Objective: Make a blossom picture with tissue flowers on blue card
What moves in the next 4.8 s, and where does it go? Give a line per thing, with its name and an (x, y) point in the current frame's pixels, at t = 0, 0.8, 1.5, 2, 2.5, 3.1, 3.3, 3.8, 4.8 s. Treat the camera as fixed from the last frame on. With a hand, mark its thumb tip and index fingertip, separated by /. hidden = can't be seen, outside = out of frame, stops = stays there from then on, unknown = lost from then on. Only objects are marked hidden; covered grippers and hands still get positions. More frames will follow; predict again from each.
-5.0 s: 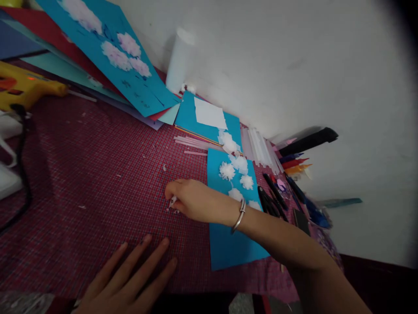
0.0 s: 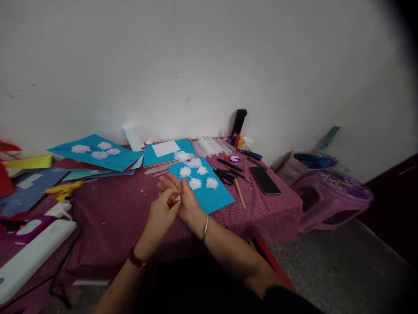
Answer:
left hand: (181, 198)/(179, 200) (186, 201)/(187, 199) (153, 184)/(148, 183) (146, 193)/(142, 191) (132, 194)/(127, 195) (176, 224)/(173, 229) (177, 227)/(175, 231) (175, 220)/(169, 225) (173, 220)/(166, 222)
right hand: (183, 178)/(168, 175) (190, 180)/(173, 178) (181, 180)/(173, 180) (212, 181)/(209, 182) (214, 187)/(212, 188) (213, 188)/(210, 190) (212, 189)/(210, 190) (212, 189)/(209, 190) (193, 241)/(189, 242)

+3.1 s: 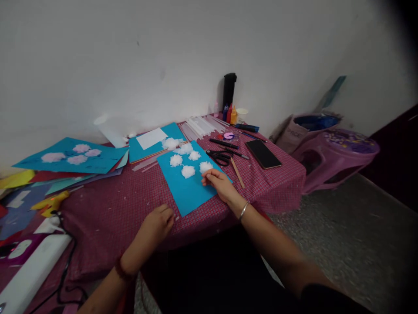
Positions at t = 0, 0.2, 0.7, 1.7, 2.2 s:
tiny white tissue scrap: (177, 218) (177, 218) (167, 216) hidden hidden
left hand: (173, 217)/(171, 222) (175, 220)/(173, 224) (172, 213)/(166, 219) (170, 213)/(164, 216) (179, 230)/(183, 230)
right hand: (206, 175)/(203, 177) (205, 176)/(203, 177) (205, 176)/(203, 177) (192, 232)/(188, 233) (193, 234)/(191, 235)

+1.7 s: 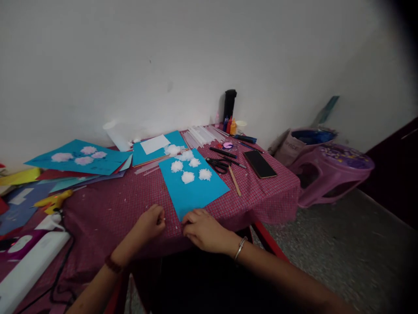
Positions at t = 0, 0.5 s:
left hand: (169, 217)/(163, 220) (177, 234)/(181, 234)

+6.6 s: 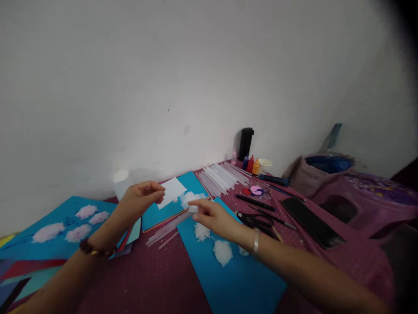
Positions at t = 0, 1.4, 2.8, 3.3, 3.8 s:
left hand: (166, 192)/(164, 193) (171, 276)/(176, 285) unknown
right hand: (193, 219)/(188, 207) (164, 195)/(161, 199) (157, 187)/(159, 188) (196, 192)/(192, 192) (279, 272)/(266, 264)

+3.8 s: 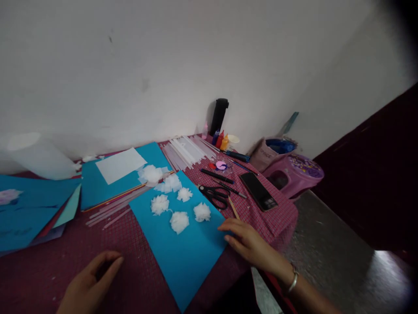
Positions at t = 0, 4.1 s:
left hand: (124, 260)/(122, 258) (158, 268)/(154, 268)
right hand: (225, 236)/(216, 231) (236, 200)/(235, 201)

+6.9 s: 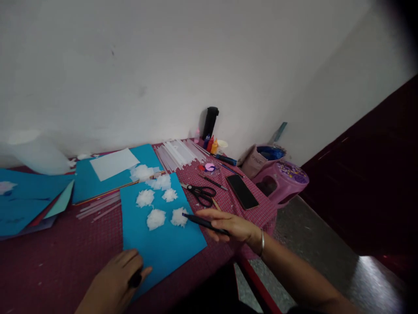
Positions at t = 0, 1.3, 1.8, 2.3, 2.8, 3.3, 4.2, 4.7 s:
black marker pen: (206, 224) (208, 222) (208, 232) stops
black marker cap: (135, 279) hidden (155, 190) (162, 185) (152, 191) (150, 183) (167, 187) (142, 173)
bunch of white tissue squares: (160, 182) (160, 182) (160, 182) (169, 179) (163, 180) (163, 180) (163, 173) (152, 173)
right hand: (212, 224)/(198, 220) (205, 232)/(201, 225) (204, 238)/(197, 233) (205, 239)/(198, 235) (206, 240)/(199, 234) (206, 245)/(199, 235) (206, 242)/(199, 236) (205, 238)/(200, 232)

